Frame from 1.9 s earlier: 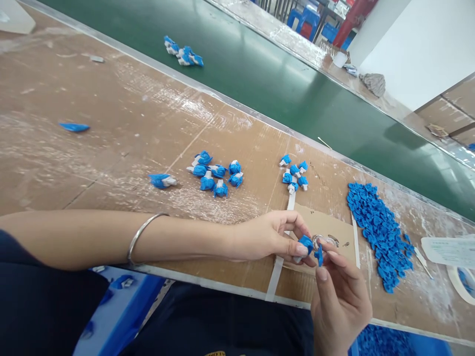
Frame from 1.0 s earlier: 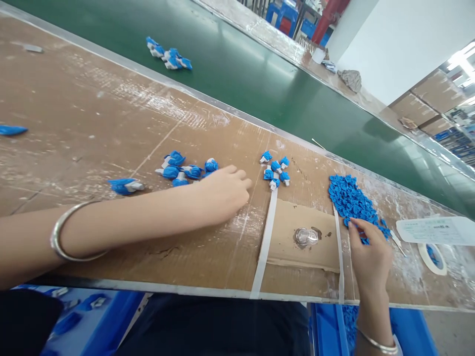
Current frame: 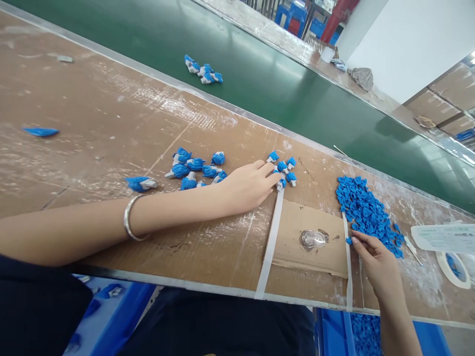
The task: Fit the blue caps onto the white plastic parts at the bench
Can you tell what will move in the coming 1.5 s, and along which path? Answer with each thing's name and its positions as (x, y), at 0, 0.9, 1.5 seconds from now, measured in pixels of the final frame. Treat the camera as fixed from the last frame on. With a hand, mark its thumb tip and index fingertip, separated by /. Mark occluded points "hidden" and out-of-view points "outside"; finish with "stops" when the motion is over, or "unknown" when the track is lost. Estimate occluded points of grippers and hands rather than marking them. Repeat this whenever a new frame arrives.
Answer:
blue and white plastic part: (281, 183) (276, 210) (286, 234)
small blue cap: (349, 240) (354, 241) (318, 247)
left hand: (271, 185)/(275, 183) (273, 222)/(280, 216) (286, 244)/(299, 231)
right hand: (355, 239)/(351, 234) (351, 242)/(355, 237) (319, 257)/(325, 240)

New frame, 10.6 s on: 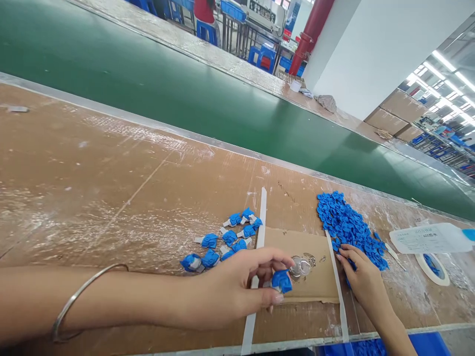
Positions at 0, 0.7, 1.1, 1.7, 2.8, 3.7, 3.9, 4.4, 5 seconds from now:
blue and white plastic part: (281, 282) (274, 280) (271, 283) (277, 267) (219, 186) stops
small blue cap: hidden (308, 271) (295, 287) (283, 267) hidden hidden hidden hidden hidden
blue and white plastic part: hidden hidden hidden hidden (256, 221) (257, 225) (273, 244) (282, 281) (277, 282)
small blue cap: hidden hidden hidden hidden hidden (329, 275) (309, 268) (311, 284) (281, 277)
left hand: (284, 295)/(292, 272) (285, 295)/(283, 273) (284, 298)/(281, 276) (283, 273)/(280, 258) (257, 217)/(263, 221) (264, 224)/(267, 226) (282, 239)/(280, 241) (290, 288)/(288, 263) (287, 297)/(277, 271)
right hand: (341, 255)/(337, 253) (313, 281)/(311, 263) (302, 297)/(306, 281) (298, 290)/(295, 266) (333, 251)/(324, 244) (334, 283)/(338, 265) (313, 276)/(315, 260) (317, 296)/(324, 268) (281, 299)/(283, 280)

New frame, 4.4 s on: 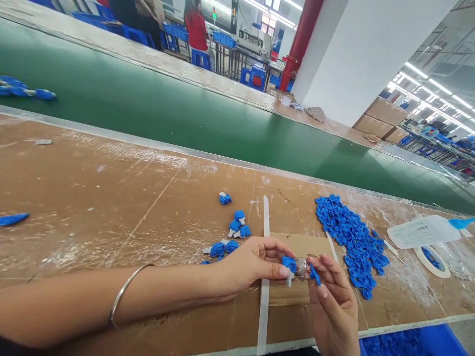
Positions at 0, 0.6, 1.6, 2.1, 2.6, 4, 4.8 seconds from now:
blue and white plastic part: (289, 267) (283, 270) hidden hidden (194, 199) stops
small blue cap: (315, 275) (288, 270) hidden hidden hidden hidden hidden
blue and white plastic part: (240, 216) (240, 216) (240, 216) (240, 216) hidden (284, 275) hidden
left hand: (297, 277)/(293, 260) (295, 284)/(284, 266) unknown
right hand: (321, 284)/(325, 260) (290, 291)/(290, 271) (315, 218)/(319, 216) (320, 234)/(314, 237) (323, 236)/(319, 238) (294, 283)/(297, 273) (313, 216)/(314, 216)

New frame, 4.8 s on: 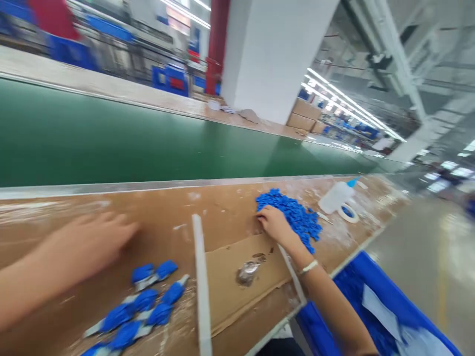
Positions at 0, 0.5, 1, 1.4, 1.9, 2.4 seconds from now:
blue and white plastic part: (142, 275) (142, 275) (142, 275) (156, 268) (174, 259) (193, 306)
small blue cap: hidden hidden hidden (264, 237) (250, 272) (227, 287)
right hand: (255, 218)/(257, 217) (262, 224)/(263, 223) (261, 229)/(264, 235) (265, 240)/(262, 233) (254, 278)/(249, 266) (231, 300)/(234, 273)

